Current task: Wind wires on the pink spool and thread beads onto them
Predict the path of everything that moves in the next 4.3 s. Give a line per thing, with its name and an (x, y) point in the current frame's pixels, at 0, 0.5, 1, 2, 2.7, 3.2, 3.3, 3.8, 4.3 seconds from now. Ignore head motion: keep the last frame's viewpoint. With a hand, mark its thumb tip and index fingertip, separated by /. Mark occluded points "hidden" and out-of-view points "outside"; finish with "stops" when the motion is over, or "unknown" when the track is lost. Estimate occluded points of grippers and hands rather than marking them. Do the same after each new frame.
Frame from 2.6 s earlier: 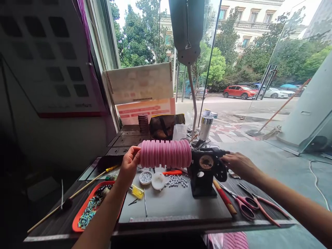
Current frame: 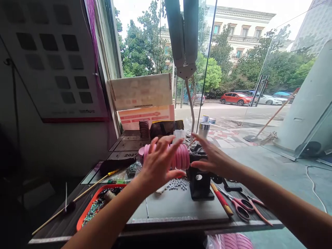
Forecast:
pink ribbed spool: (167, 156) (166, 156) (168, 157) (169, 155) (170, 153) (170, 153) (172, 153) (169, 151) (173, 151)
black winder crank handle: (234, 189) (231, 184) (231, 186) (235, 169) (228, 151) (221, 149) (223, 162) (225, 158) (225, 158)
left hand: (179, 163)/(178, 139) (148, 147)/(145, 163) (148, 147)/(144, 162) (149, 150)/(146, 162) (152, 150)/(147, 162) (152, 150)/(148, 161) (151, 149)/(147, 162) (143, 144)/(143, 144) (182, 151)/(173, 141)
right hand: (195, 162)/(193, 137) (231, 188)/(230, 192) (226, 185)/(231, 192) (235, 168)/(238, 175) (232, 155)/(231, 160) (221, 156)/(223, 159) (219, 162)/(219, 165) (223, 161)/(214, 158) (232, 145)/(228, 151)

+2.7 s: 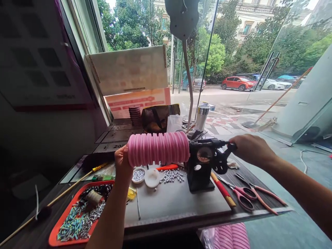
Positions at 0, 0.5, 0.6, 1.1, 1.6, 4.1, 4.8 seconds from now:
black winder crank handle: (234, 145) (224, 142) (226, 159) (225, 155) stops
left hand: (132, 145)/(128, 160) (133, 145)/(128, 160) (131, 145)/(127, 160) (119, 138)/(120, 138) (172, 146)/(162, 132) (117, 219)/(120, 211) (129, 141)/(131, 155)
right hand: (235, 148)/(234, 153) (222, 148)/(223, 152) (218, 155)/(217, 158) (224, 155)/(213, 151) (239, 136)/(232, 143) (254, 180)/(251, 185) (167, 143)/(164, 135)

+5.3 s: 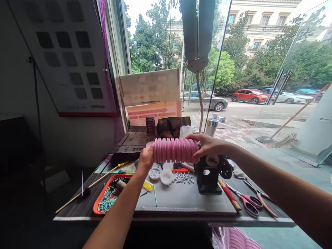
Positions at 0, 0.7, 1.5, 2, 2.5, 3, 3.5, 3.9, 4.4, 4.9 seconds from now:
small round white dish of beads: (155, 174) (155, 174) (155, 174) (155, 174) (155, 175) (156, 175) (150, 185) (150, 188) (149, 182) (152, 171)
right hand: (192, 159)/(184, 144) (168, 152)/(176, 142) (171, 139)/(178, 146) (176, 153)/(176, 147) (184, 183)/(179, 181) (177, 185)/(174, 185) (157, 185)/(155, 184) (155, 186)/(157, 192) (156, 180)/(156, 186) (153, 144)/(154, 144)

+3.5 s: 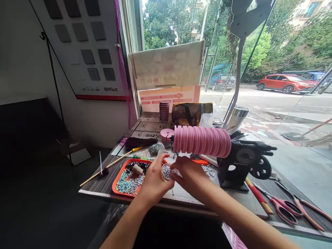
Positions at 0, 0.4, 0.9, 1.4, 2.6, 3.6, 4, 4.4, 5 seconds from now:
small round white dish of beads: (168, 172) (168, 176) (169, 170) (174, 160) (172, 159) (176, 158) (174, 160) (175, 158) (175, 156)
left hand: (170, 178)/(170, 156) (175, 184)/(169, 159) (177, 178)/(170, 153) (183, 168)/(172, 141) (182, 167)/(170, 140) (185, 167)/(174, 139) (185, 168)/(174, 140) (185, 165)/(173, 138) (184, 164)/(171, 139)
right hand: (174, 172)/(171, 171) (173, 174)/(176, 180) (177, 168)/(176, 175) (175, 128)/(176, 129) (173, 130)/(173, 132) (178, 144)/(178, 151) (185, 159)/(184, 164) (182, 147)/(182, 151) (179, 129)/(180, 130)

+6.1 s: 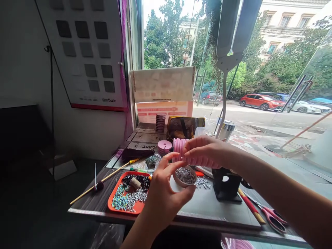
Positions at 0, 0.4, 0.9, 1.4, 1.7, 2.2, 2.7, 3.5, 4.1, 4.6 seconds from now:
small round white dish of beads: (185, 176) (185, 176) (179, 171) (179, 170) (179, 171) (181, 173) (180, 174) (182, 168) stops
left hand: (190, 184)/(189, 165) (190, 185)/(187, 161) (184, 179)/(180, 158) (184, 177)/(180, 157) (185, 178)/(181, 158) (187, 182)/(185, 168) (188, 183)/(181, 159) (188, 175)/(179, 155) stops
right hand: (185, 157)/(187, 160) (185, 160)/(187, 161) (178, 140)/(179, 142) (179, 141)/(180, 143) (180, 149)/(179, 151) (186, 150)/(186, 155) (192, 173)/(189, 179) (185, 139)/(186, 141) (185, 141)/(186, 143) (186, 151)/(186, 154)

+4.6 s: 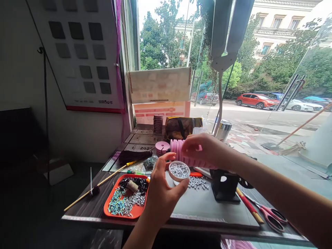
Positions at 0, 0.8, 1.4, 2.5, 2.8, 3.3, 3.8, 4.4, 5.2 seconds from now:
small round white dish of beads: (179, 171) (180, 172) (181, 169) (182, 169) (182, 170) (185, 168) (186, 167) stops
left hand: (186, 178)/(175, 156) (189, 179)/(179, 156) (188, 177)/(178, 156) (188, 176)/(178, 155) (189, 177)/(179, 155) (191, 175)/(181, 154) (192, 174)/(181, 153) (192, 174)/(181, 153) (195, 174)/(185, 152)
right hand: (183, 153)/(183, 156) (184, 169)/(188, 176) (188, 140)/(188, 142) (187, 143)/(187, 144) (186, 171)/(185, 174) (187, 161)/(188, 163) (191, 142)/(192, 144) (191, 144)/(191, 145) (190, 165)/(190, 168)

